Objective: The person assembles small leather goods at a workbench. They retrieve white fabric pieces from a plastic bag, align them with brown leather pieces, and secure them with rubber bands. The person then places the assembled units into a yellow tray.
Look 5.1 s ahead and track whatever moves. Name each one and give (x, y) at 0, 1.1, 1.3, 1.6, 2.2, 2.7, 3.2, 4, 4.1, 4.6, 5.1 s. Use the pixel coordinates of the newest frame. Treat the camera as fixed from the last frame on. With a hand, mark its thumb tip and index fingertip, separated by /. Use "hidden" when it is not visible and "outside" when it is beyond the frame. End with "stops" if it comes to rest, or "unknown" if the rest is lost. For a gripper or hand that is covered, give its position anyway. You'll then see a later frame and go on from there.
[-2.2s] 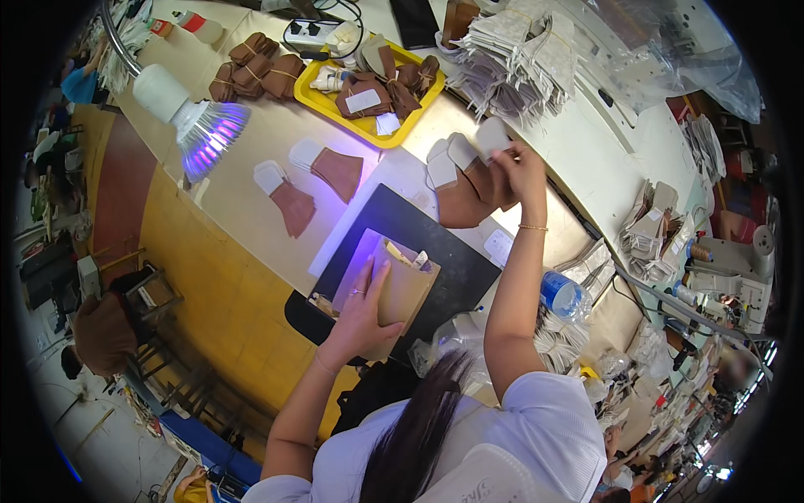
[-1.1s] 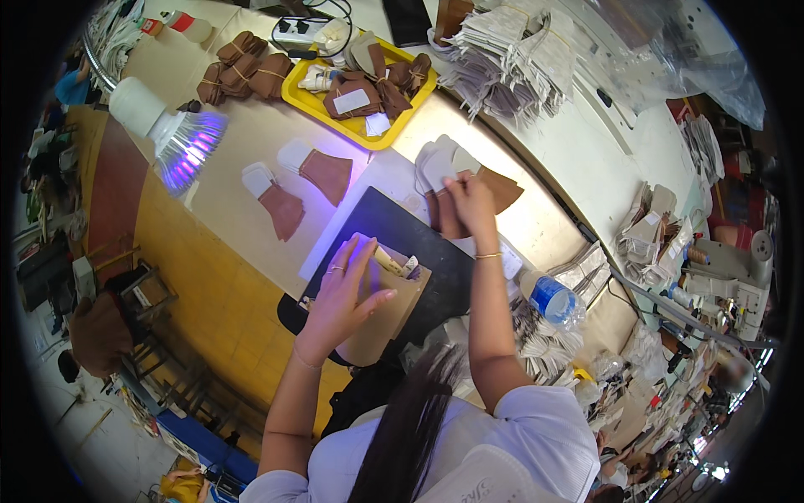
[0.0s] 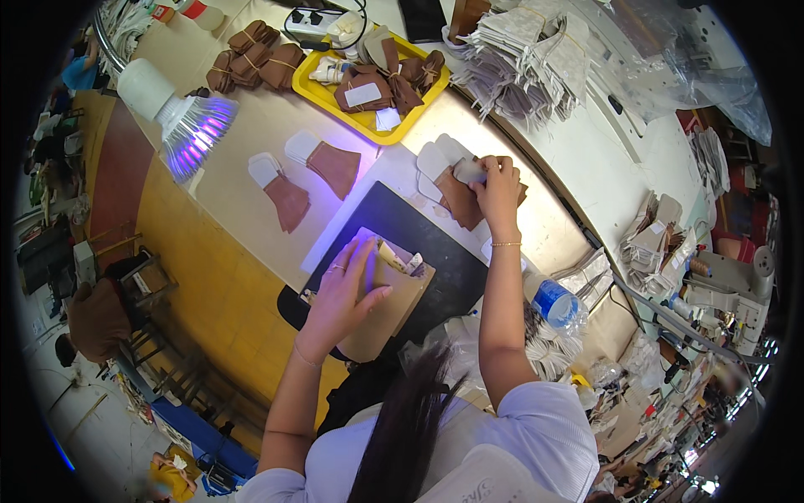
clear plastic bag: (452, 346) (452, 346) (452, 346) (452, 346) (452, 346) (452, 346) (452, 346) (414, 387) (414, 398) (420, 442) (470, 445)
stack of white fabric pieces: hidden hidden hidden hidden hidden hidden hidden (386, 401) (392, 415) (410, 485) (462, 489)
fanned stack of brown leather pieces with white tips: (460, 189) (462, 195) (454, 187) (457, 186) (446, 196) (436, 176) (447, 184) stops
left hand: (386, 291)/(369, 239) (382, 293)/(366, 243) (381, 293)/(365, 245) (376, 293)/(357, 246) (375, 298)/(354, 249) (404, 316)/(365, 263) (353, 373)/(296, 346) (374, 393)/(393, 377) (379, 408)/(388, 390) (394, 497)/(400, 470) (446, 491)/(435, 482)
right hand: (476, 182)/(481, 165) (455, 184)/(468, 166) (450, 180)/(466, 161) (462, 182)/(471, 160) (440, 206)/(445, 185) (431, 174)/(451, 148) (548, 339)/(534, 332) (383, 429)/(375, 431) (382, 441)/(371, 443) (409, 495)/(451, 476) (460, 494)/(517, 483)

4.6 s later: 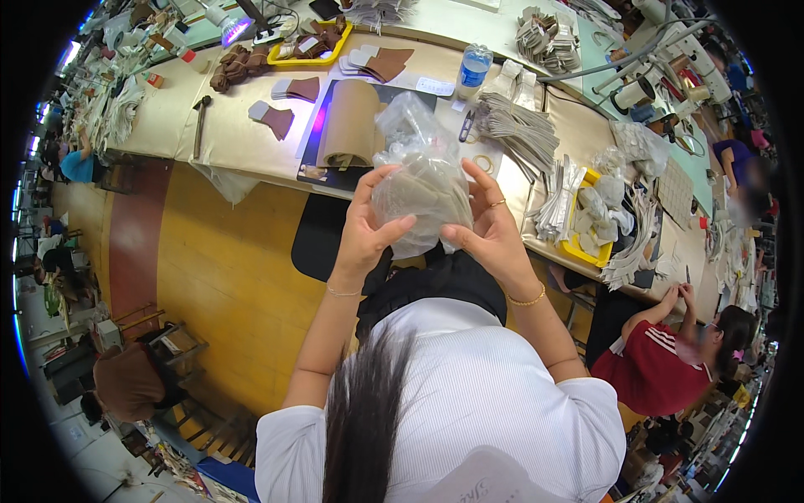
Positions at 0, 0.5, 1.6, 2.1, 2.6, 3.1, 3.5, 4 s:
clear plastic bag: (421, 176) (463, 140) (456, 134) (439, 150) (440, 169) (430, 172) (455, 185) (449, 171)
stack of white fabric pieces: (425, 195) (474, 144) hidden hidden hidden hidden hidden hidden
left hand: (413, 222)/(396, 168) (457, 153)/(427, 130) (439, 184)/(425, 183) (414, 187)/(406, 162) (451, 153)/(417, 117) (440, 165)/(423, 122) (437, 171)/(462, 143) (431, 148)/(440, 134)
right hand: (441, 234)/(462, 160) (497, 188)/(529, 117) (485, 179)/(488, 159) (437, 163)/(432, 147) (454, 119)/(453, 118) (453, 144)/(455, 144) (491, 114)/(488, 126) (492, 126)/(494, 133)

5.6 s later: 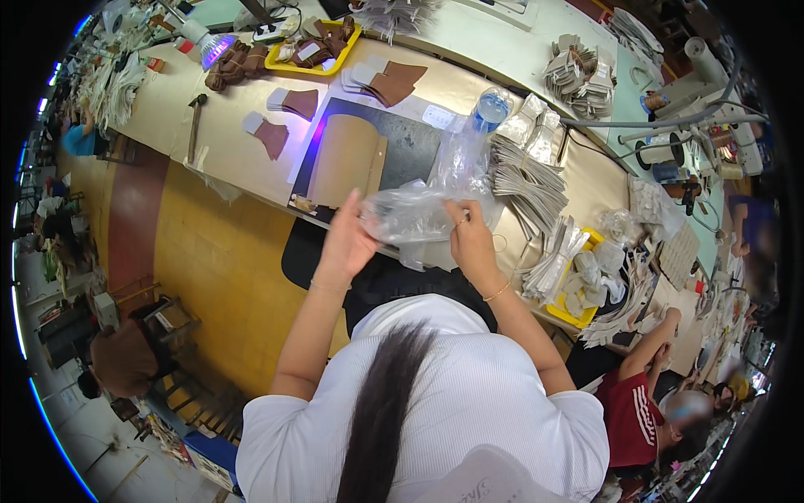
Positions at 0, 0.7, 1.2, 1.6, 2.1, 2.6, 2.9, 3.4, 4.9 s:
clear plastic bag: (433, 201) (424, 198) (434, 198) (451, 187) (454, 188) (442, 195) (449, 155) stops
stack of white fabric pieces: (396, 216) (418, 188) hidden hidden hidden (510, 218) (471, 190) (437, 191) (454, 172)
white paper tag: hidden hidden hidden hidden hidden (513, 198) (469, 166) (420, 187) (419, 177)
left hand: (363, 199)/(377, 197) (445, 241)/(448, 221) (405, 181)/(402, 172) (433, 174)/(443, 184) (441, 177)/(440, 192) (402, 183)/(397, 176) (435, 178)/(429, 148) (432, 186)/(442, 167) (438, 170)/(439, 154)
right hand: (457, 228)/(449, 199) (431, 228)/(427, 202) (432, 205)/(466, 167) (430, 196)/(456, 172) (450, 203)/(457, 193) (507, 221)/(504, 204) (471, 187)/(478, 173) (444, 187)/(453, 178) (482, 167)/(492, 160)

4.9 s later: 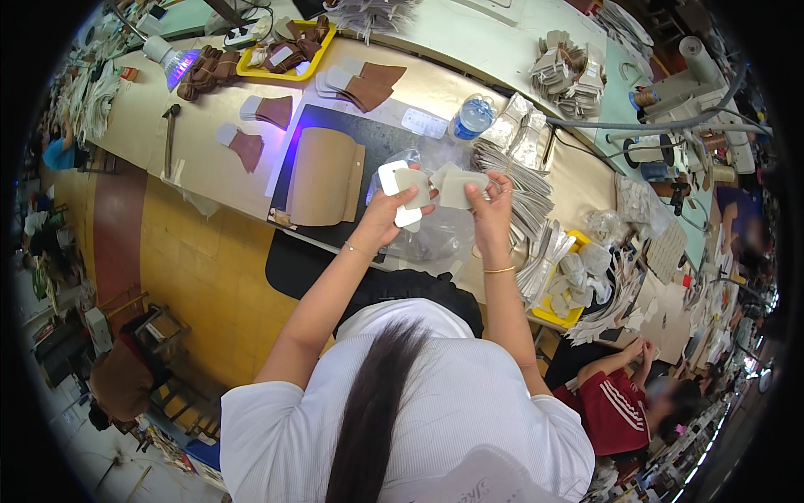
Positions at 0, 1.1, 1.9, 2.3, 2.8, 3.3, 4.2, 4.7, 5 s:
stack of white fabric pieces: (436, 189) (431, 205) (434, 202) (432, 207) (406, 226) (408, 222) (408, 222) (370, 241) (384, 275)
white paper tag: (400, 192) (436, 188) (440, 192) (448, 185) (455, 186) (455, 186) (455, 186) (445, 197) (416, 153)
left hand: (419, 188)/(419, 169) (421, 219)/(428, 192) (407, 192)/(414, 190) (417, 194)/(423, 193) (422, 211)/(426, 217) (421, 184)/(425, 208) (417, 208)/(430, 187) (367, 223)/(383, 208) (388, 265)/(397, 251)
right hand: (465, 184)/(476, 174) (469, 174)/(477, 177) (474, 187)/(479, 185) (460, 195)/(460, 188) (426, 241)/(423, 234) (425, 236)/(423, 226) (410, 209)/(424, 196) (461, 191)/(451, 179) (429, 159)/(430, 145)

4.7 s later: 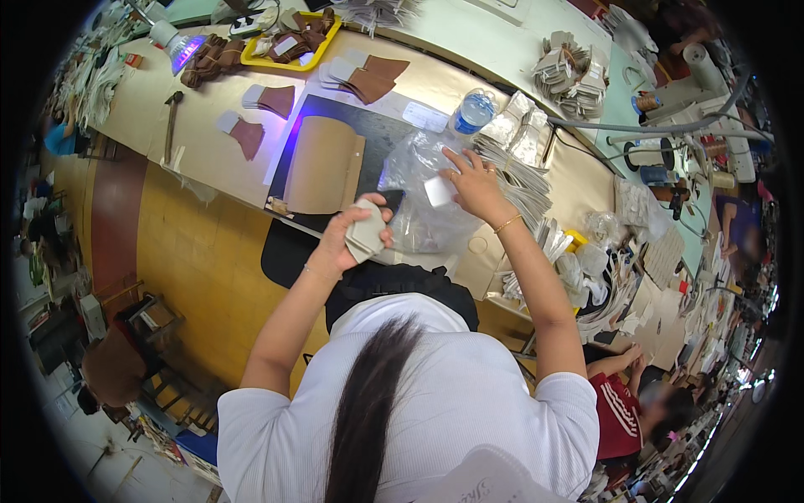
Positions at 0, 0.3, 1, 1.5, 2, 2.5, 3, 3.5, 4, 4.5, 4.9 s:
stack of white fabric pieces: (366, 230) (379, 266) (353, 260) (378, 266) (388, 263) (395, 268) (395, 256) (391, 271) (391, 267) (383, 252) (383, 253)
white paper tag: (442, 190) (416, 144) (366, 113) stops
left hand: (364, 212)/(380, 198) (383, 256)/(393, 242) (350, 258)/(360, 235) (368, 239)/(393, 250) (375, 241)/(408, 231) (380, 267)/(409, 237) (394, 252)/(394, 211) (389, 255)/(412, 234) (386, 240)/(399, 232) (374, 231)/(391, 216) (370, 239)/(383, 212)
right hand: (459, 185)/(449, 172) (428, 151)/(430, 137) (366, 128)/(367, 124) (378, 274)/(363, 228) (395, 268)/(392, 222) (418, 246)/(425, 237) (415, 250)/(419, 233) (394, 255)/(390, 244) (387, 302)/(390, 226) (389, 288)/(398, 228) (389, 280)/(393, 239)

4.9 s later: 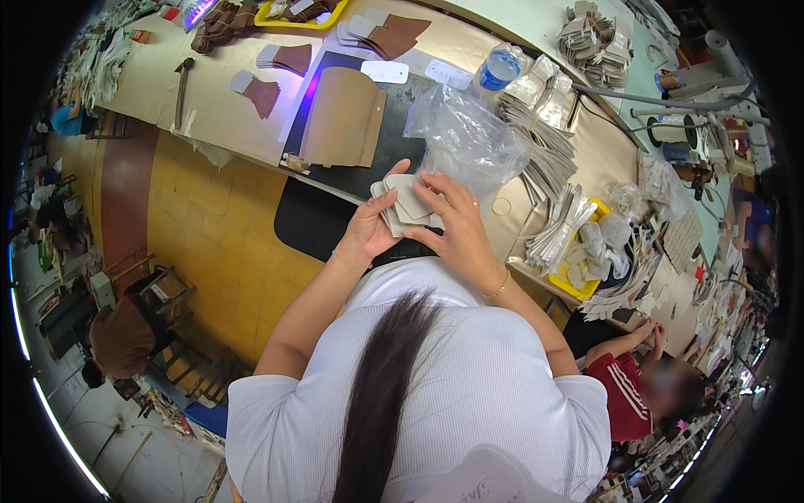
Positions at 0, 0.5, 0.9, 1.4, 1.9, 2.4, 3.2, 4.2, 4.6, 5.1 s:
left hand: (392, 189)/(405, 163) (389, 175)/(419, 170) (401, 179)/(418, 173) (389, 176)/(413, 170) (403, 179)/(424, 172) (401, 181)/(424, 176) (393, 172)/(423, 167) (416, 201)/(431, 183) (415, 229)/(427, 201) (420, 211)/(421, 201)
right hand: (411, 233)/(417, 189) (415, 238)/(410, 198) (409, 249)/(409, 182) (416, 230)/(424, 195) (403, 251)/(423, 197) (417, 241)/(421, 203) (422, 234)/(423, 210) (420, 235)/(428, 186) (404, 247)/(407, 179) (408, 231)/(422, 173)

